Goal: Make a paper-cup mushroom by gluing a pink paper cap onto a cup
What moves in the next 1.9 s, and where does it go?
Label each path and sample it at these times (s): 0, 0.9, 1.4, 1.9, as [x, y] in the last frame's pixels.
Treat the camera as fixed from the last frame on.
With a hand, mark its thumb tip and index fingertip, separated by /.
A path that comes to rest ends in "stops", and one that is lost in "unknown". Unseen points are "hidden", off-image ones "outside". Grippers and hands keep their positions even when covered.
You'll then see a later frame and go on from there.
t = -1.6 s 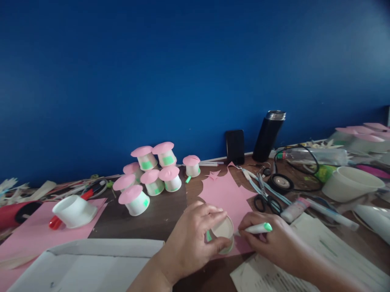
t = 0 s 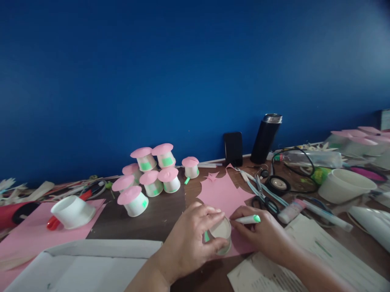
white pen with green end: [246, 220] [246, 215] [243, 212] [243, 212]
right hand: [234, 221]/[231, 225] [228, 217]/[229, 222] [225, 214]/[225, 222] [225, 215]/[225, 221]

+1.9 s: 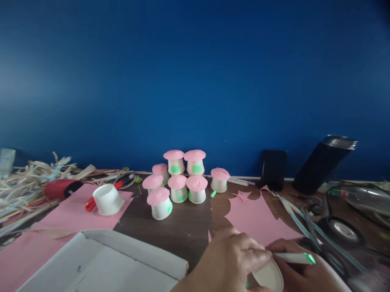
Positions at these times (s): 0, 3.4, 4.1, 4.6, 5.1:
white pen with green end: [294, 258] [248, 227] outside outside outside
left hand: outside/[277, 261] outside/[275, 240] outside/[275, 262] stops
right hand: [266, 254]/[264, 260] [247, 248]/[247, 250] unknown

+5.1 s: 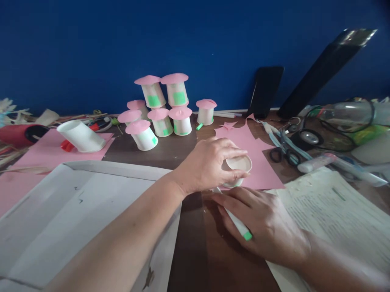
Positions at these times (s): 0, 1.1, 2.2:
white pen with green end: [236, 219] [232, 208] [232, 204]
right hand: [224, 207]/[211, 196] [224, 196]/[215, 188] [224, 195]/[218, 190]

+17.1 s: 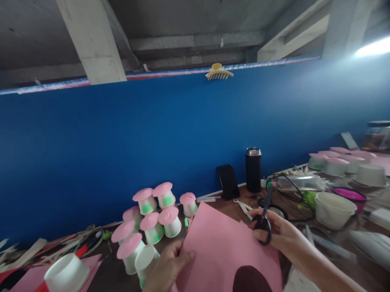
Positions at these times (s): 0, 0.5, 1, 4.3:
pink paper sheet with cutouts: [227, 251] [220, 261] [221, 259] hidden
black-handled scissors: [265, 216] [258, 225] [264, 218] hidden
right hand: [252, 227]/[249, 214] [246, 239]/[243, 223] [249, 225]/[249, 212] unknown

